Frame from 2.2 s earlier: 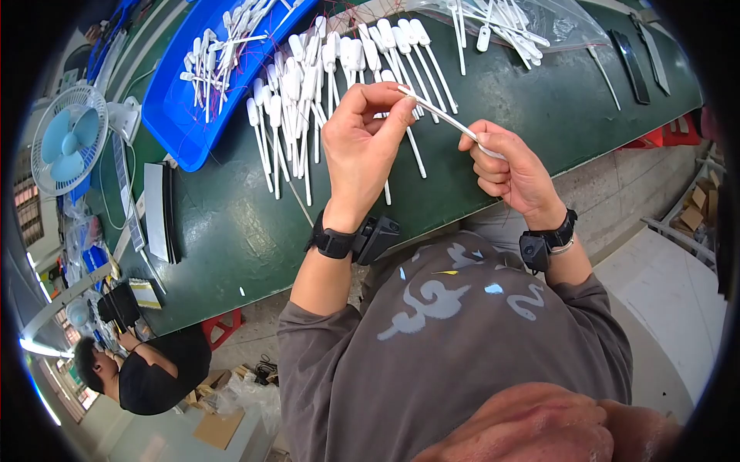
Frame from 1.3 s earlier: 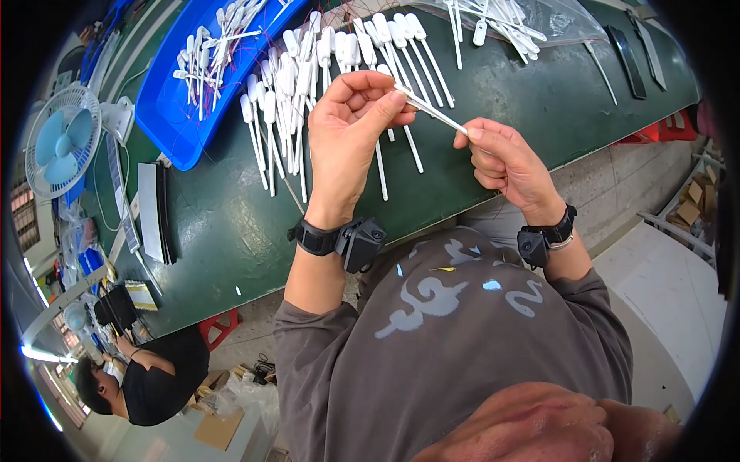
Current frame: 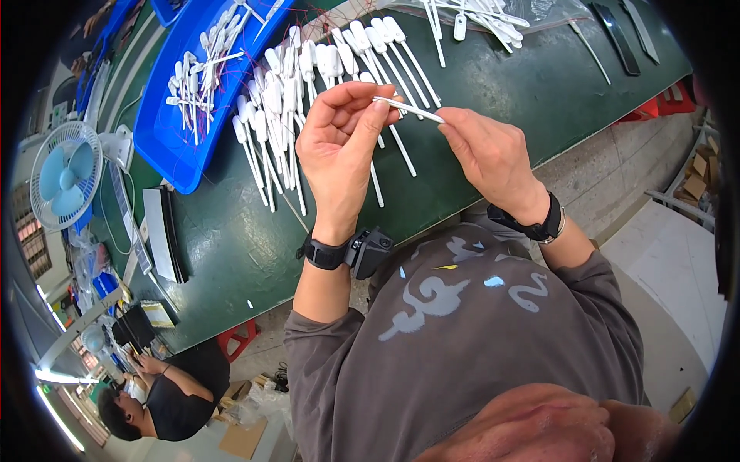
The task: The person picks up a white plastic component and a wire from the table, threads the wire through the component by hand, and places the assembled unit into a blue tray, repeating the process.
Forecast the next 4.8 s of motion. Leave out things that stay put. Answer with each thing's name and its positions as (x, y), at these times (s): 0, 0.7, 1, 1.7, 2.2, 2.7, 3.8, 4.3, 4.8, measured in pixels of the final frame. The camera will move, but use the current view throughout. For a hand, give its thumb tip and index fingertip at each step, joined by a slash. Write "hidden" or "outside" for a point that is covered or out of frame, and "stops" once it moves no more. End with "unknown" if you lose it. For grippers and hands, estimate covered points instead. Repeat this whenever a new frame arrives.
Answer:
white plastic stem component with thin wire: (423, 113) (442, 131) (444, 128) (445, 135) (437, 140) (471, 100) (452, 125) (450, 128) (450, 136)
left hand: (380, 103)/(369, 83) (422, 129)/(421, 118) (411, 124)/(412, 108) (436, 141)/(433, 127) (447, 150)/(438, 142) (467, 155)/(453, 146) (444, 148)/(446, 150) (441, 155)/(441, 159) (442, 165)/(440, 165)
right hand: (447, 129)/(445, 117) (456, 139)/(448, 131) (464, 139)/(455, 130) (454, 144)/(450, 136) (456, 152)/(453, 140) (488, 59)/(459, 62) (455, 123)/(443, 124) (451, 130)/(441, 134) (452, 140)/(440, 139)

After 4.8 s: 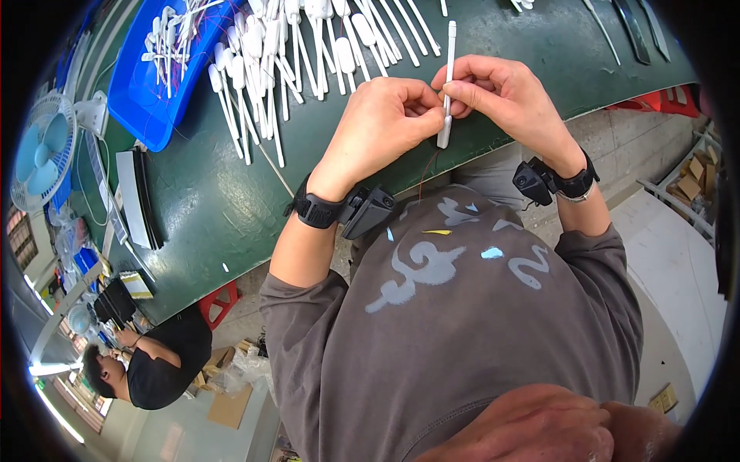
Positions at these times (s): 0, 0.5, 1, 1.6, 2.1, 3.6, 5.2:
white plastic stem component with thin wire: (449, 85) (468, 59) (499, 58) (486, 51) (473, 52) (205, 132) (195, 138)
left hand: (437, 115)/(434, 116) (446, 96)/(441, 91) (447, 88)/(440, 69) (443, 91)/(434, 79) (441, 79)/(447, 89) (222, 86)/(213, 78) unknown
right hand: (451, 88)/(437, 88) (469, 63)/(452, 55) (497, 61)/(481, 43) (480, 61)/(467, 55) (496, 14)/(472, 12) (450, 87)/(435, 85) (449, 86)/(436, 85)

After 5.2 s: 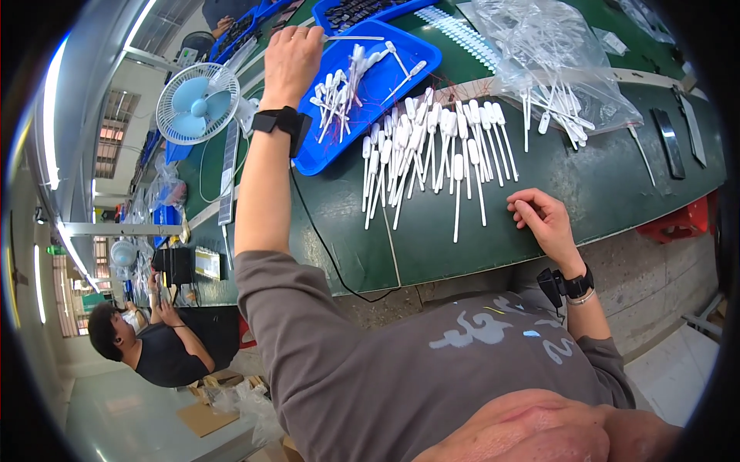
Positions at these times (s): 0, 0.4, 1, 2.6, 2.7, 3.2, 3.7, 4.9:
white plastic stem component with thin wire: (345, 38) (339, 21) (347, 91) (325, 40) (332, 37) (389, 31) (441, 69) (406, 17)
left hand: (319, 38)/(319, 34) (324, 28)/(314, 23) (342, 76)/(332, 78) (287, 34)/(297, 38) (296, 36)/(305, 42) (345, 10)/(356, 21) (389, 50)/(383, 50) (402, 56)/(398, 52)

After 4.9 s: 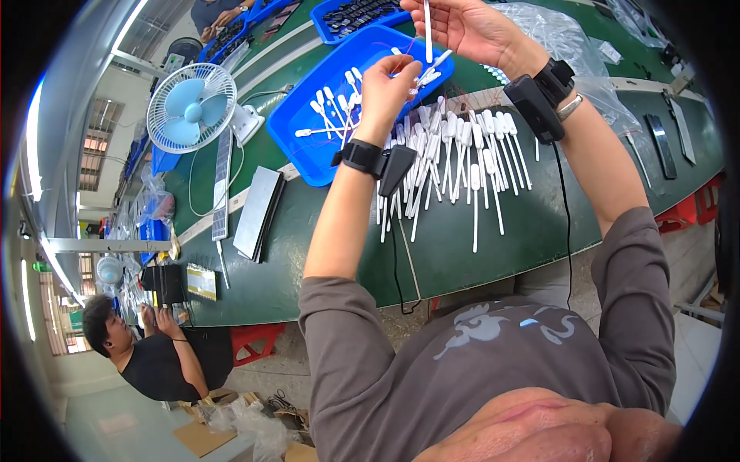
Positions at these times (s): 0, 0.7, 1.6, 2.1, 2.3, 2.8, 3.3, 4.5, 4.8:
white plastic stem component with thin wire: (428, 23) (452, 40) (411, 53) (406, 55) (403, 58) (458, 23) (547, 154) (554, 219) (555, 213)
left hand: (417, 63)/(411, 59) (386, 58)/(390, 59) (374, 78)/(374, 81) (374, 78)/(377, 80) (369, 78)/(374, 80) (319, 92)/(322, 96) (453, 102)/(447, 99) (549, 198)/(543, 185) (545, 197)/(540, 186)
right hand: outside (440, 19)/(423, 24) (388, 77)/(391, 78) (384, 79)/(390, 80) (385, 81)/(393, 81) (437, 42)/(437, 54) (549, 100)/(512, 123) (565, 229)/(563, 209) (568, 224)/(575, 215)

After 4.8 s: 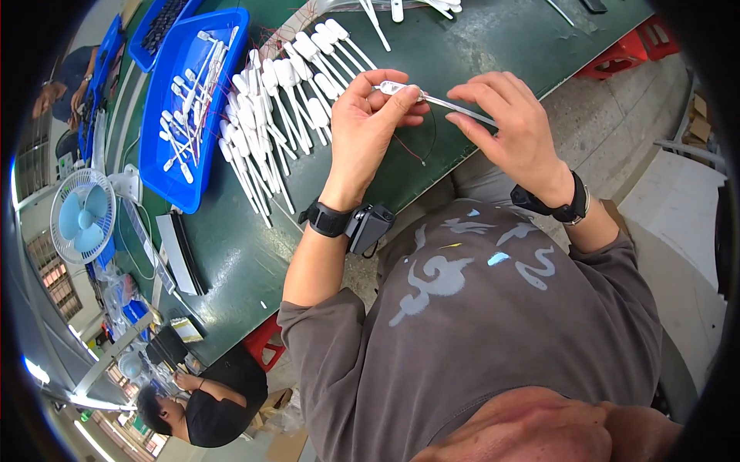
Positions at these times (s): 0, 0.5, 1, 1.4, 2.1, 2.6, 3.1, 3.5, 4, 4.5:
white plastic stem component with thin wire: (437, 102) (442, 127) (440, 137) (430, 145) (418, 119) (415, 112) (418, 106) (416, 103) (411, 109) (408, 114)
left hand: (412, 90)/(406, 78) (424, 106)/(419, 84) (432, 114)/(417, 77) (429, 123)/(416, 77) (421, 124)/(418, 92) (423, 116)/(422, 109) (426, 111)/(428, 109) (424, 107)/(426, 107) (423, 108)/(424, 110) (421, 113)/(417, 107)
right hand: (462, 109)/(465, 94) (461, 102)/(462, 97) (453, 93)/(454, 88) (447, 94)/(450, 87) (446, 94)/(449, 88) (444, 93)/(447, 86) (445, 92)/(445, 87) (444, 92)/(442, 86) (438, 92)/(438, 88) (436, 98)/(436, 93)

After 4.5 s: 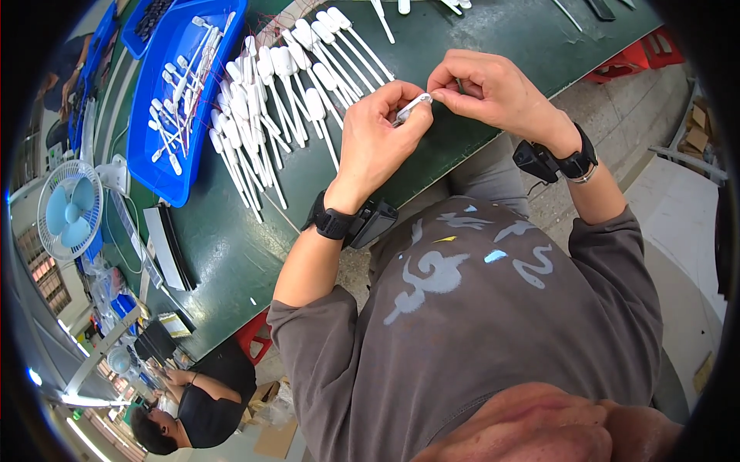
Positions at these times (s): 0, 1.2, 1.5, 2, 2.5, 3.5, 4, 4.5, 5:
white plastic stem component with thin wire: (410, 109) (440, 113) (441, 117) (455, 144) (462, 122) (448, 113) (448, 113) (451, 107) (449, 107)
left hand: (424, 108)/(420, 102) (305, 80)/(298, 86) (358, 101)/(362, 93) (414, 156)/(436, 140) (417, 145)/(427, 126) (424, 142)/(415, 126) (417, 149)/(413, 142) (410, 148)/(405, 138) (407, 144)/(401, 145)
right hand: (442, 94)/(441, 89) (490, 84)/(493, 80) (499, 60)/(497, 40) (435, 84)/(401, 79) (441, 150)/(430, 146) (439, 120)/(435, 120) (486, 83)/(476, 84) (503, 82)/(500, 79) (503, 79)/(503, 78)

